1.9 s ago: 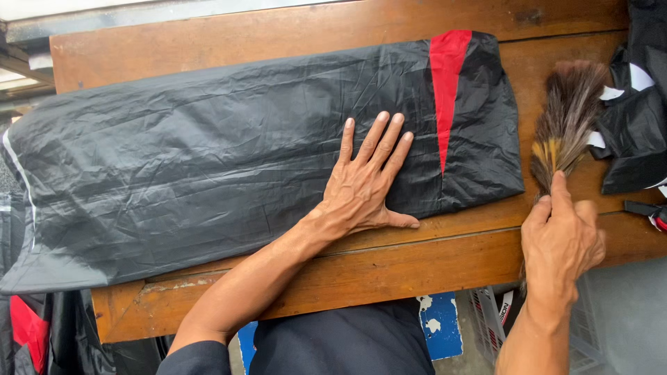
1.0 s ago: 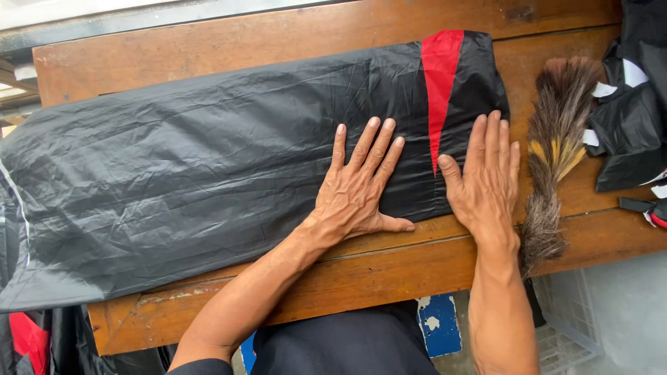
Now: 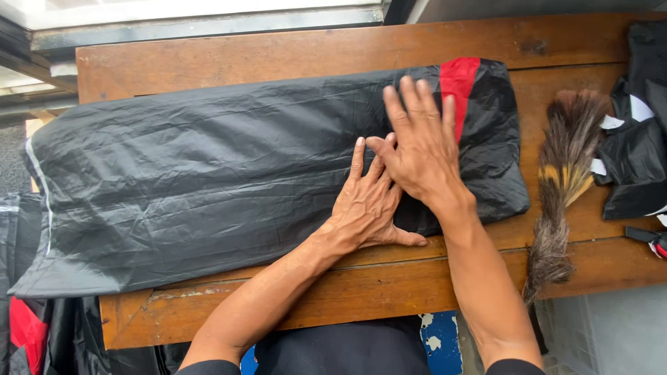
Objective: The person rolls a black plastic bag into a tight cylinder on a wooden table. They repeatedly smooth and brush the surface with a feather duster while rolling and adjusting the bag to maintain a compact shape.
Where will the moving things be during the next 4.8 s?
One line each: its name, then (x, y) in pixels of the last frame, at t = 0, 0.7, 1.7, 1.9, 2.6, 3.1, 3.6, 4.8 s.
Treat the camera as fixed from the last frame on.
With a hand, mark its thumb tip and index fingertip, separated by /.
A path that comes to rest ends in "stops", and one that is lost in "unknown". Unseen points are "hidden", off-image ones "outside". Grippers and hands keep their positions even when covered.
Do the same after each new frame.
black plastic bag with red patch and white stripe: (279, 175) (306, 161) (308, 159) (307, 162) (299, 163) (310, 164) (312, 164) (339, 156)
brown feather duster: (561, 190) (561, 190) (561, 190) (561, 190) (598, 185) (449, 107) (434, 111) (477, 147)
left hand: (424, 247)/(414, 157) (385, 154)/(353, 84) (367, 143)/(346, 82) (385, 159)/(346, 81) (382, 164)/(357, 88) (384, 161)/(363, 91) (384, 163)/(363, 92) (412, 152)/(387, 79)
right hand: (363, 143)/(387, 90) (454, 114)/(465, 76) (334, 204)/(361, 146) (430, 175)/(474, 132) (574, 236)/(626, 204) (460, 139)/(456, 107) (447, 149)/(440, 115) (481, 186)/(482, 155)

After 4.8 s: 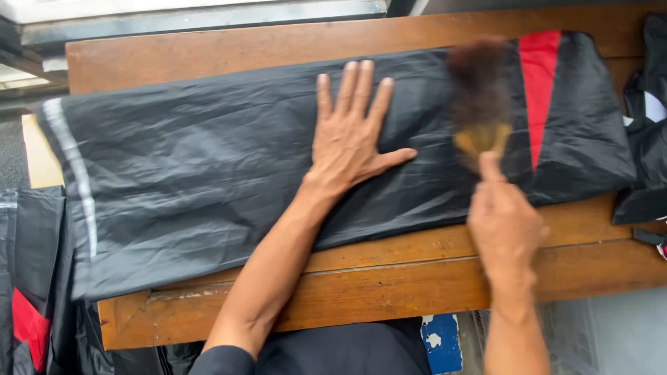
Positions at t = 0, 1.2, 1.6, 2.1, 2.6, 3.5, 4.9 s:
black plastic bag with red patch and white stripe: (342, 158) (354, 157) (349, 158) (343, 152) (341, 152) (352, 155) (385, 145)
brown feather duster: (485, 149) (349, 119) (337, 118) (448, 132) (542, 168) (514, 189) (554, 196)
left hand: (417, 153)/(390, 78) (324, 124)/(310, 79) (320, 124)/(305, 77) (316, 119)/(302, 73) (315, 116)/(301, 73) (333, 128)/(320, 80) (388, 134)/(350, 65)
right hand: (487, 186)/(487, 155) (376, 154)/(361, 120) (354, 154)/(344, 121) (446, 163)/(448, 131) (528, 205)/(539, 177) (272, 132)/(302, 73) (524, 215)/(553, 188)

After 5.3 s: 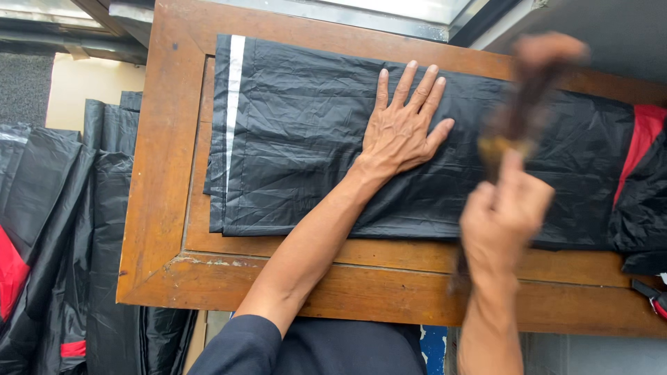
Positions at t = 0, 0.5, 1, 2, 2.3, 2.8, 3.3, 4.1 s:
black plastic bag with red patch and white stripe: (453, 156) (429, 149) (396, 137) (436, 148) (418, 146) (394, 139) (418, 142) (442, 151)
brown feather duster: (503, 158) (447, 134) (380, 83) (475, 121) (456, 113) (449, 108) (293, 169) (643, 241)
left hand: (452, 123)/(444, 78) (301, 74)/(293, 32) (294, 70)/(284, 28) (465, 113)/(466, 70) (452, 126)/(434, 72) (257, 56)/(219, 10) (264, 56)/(234, 15) (372, 239)/(394, 184)
right hand: (493, 186)/(513, 152) (442, 159)/(473, 118) (385, 87)/(388, 62) (463, 121)/(475, 99) (455, 122)/(461, 96) (450, 118)/(454, 89) (290, 179)/(284, 150) (626, 248)/(657, 232)

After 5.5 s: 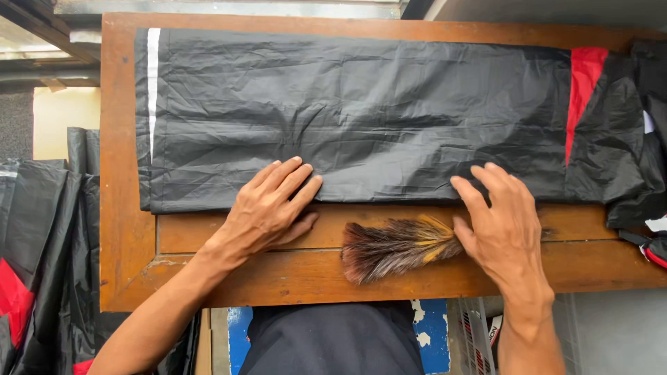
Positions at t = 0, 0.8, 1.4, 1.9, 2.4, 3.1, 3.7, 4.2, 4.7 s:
black plastic bag with red patch and white stripe: (391, 123) (369, 124) (316, 182) (291, 141) (311, 136) (309, 153) (314, 152) (313, 146) (318, 146)
brown feather duster: (438, 242) (438, 242) (438, 242) (438, 242) (482, 226) (417, 162) (437, 157) (500, 142) (460, 133)
left hand: (314, 208)/(318, 179) (231, 180)/(250, 177) (160, 104)/(146, 91) (255, 65)/(242, 35) (436, 152)/(433, 89) (396, 163)/(394, 101) (421, 164)/(413, 94) (415, 117)/(400, 71) (396, 109)/(401, 75)
right hand: (462, 212)/(458, 180) (562, 161)/(534, 133) (482, 99)/(481, 85) (438, 276)/(450, 214) (490, 255)/(499, 235) (412, 175)/(414, 149) (437, 171)/(437, 136) (503, 149)/(505, 122) (462, 136)/(464, 103)

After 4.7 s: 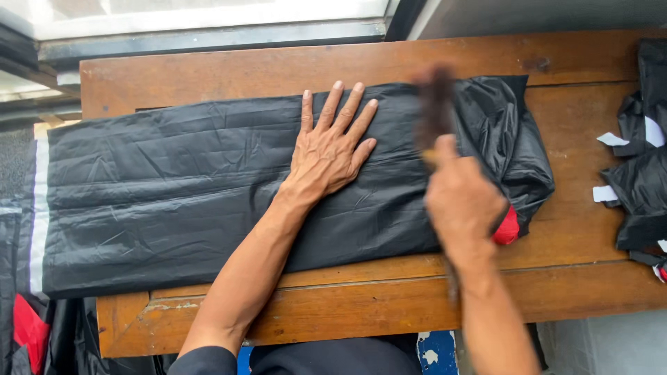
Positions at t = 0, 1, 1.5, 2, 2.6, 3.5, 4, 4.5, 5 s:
black plastic bag with red patch and white stripe: (292, 185) (306, 180) (324, 181) (323, 184) (288, 176) (296, 175) (288, 178) (290, 183) (295, 182)
brown feather duster: (441, 167) (572, 197) stops
left hand: (373, 141)/(376, 104) (395, 147)/(396, 98) (392, 139)/(382, 97) (280, 118)/(268, 81) (400, 159)/(388, 108) (393, 168)/(383, 117) (393, 172)/(387, 119) (373, 133)/(369, 84) (384, 136)/(378, 86)
right hand: (445, 167)/(444, 133) (348, 148)/(373, 96) (429, 119)/(455, 80) (434, 127)/(467, 92) (415, 151)/(455, 104) (458, 227)/(510, 185) (452, 209)/(501, 171) (332, 161)/(357, 100) (328, 168)/(369, 97)

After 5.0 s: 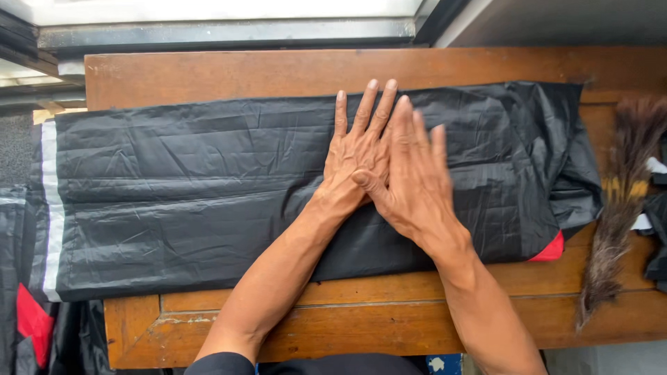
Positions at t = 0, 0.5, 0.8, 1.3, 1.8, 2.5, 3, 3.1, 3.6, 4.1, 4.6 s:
black plastic bag with red patch and white stripe: (318, 190) (333, 182) (333, 180) (332, 184) (336, 186) (323, 184) (326, 187) (324, 186) (324, 191) (363, 179) (360, 177)
brown feather duster: (620, 201) (620, 201) (620, 201) (620, 201) (620, 201) (639, 281) (452, 248) (491, 240) (496, 236) (418, 198) (447, 173)
left hand: (410, 147)/(408, 97) (365, 142)/(356, 97) (355, 140)/(352, 96) (355, 143)/(349, 99) (358, 142)/(351, 97) (346, 141)/(340, 100) (342, 141)/(345, 105) (343, 138)/(345, 103) (342, 142)/(346, 105) (369, 136)/(366, 97) (349, 129)/(349, 90)
right hand: (356, 177)/(400, 108) (427, 129)/(476, 80) (312, 196)/(340, 132) (409, 121)/(468, 75) (527, 123)/(559, 90) (648, 305)/outside (456, 287)/(464, 258) (490, 281)/(500, 247) (496, 272)/(505, 242) (432, 232)/(439, 204) (460, 212)/(466, 182)

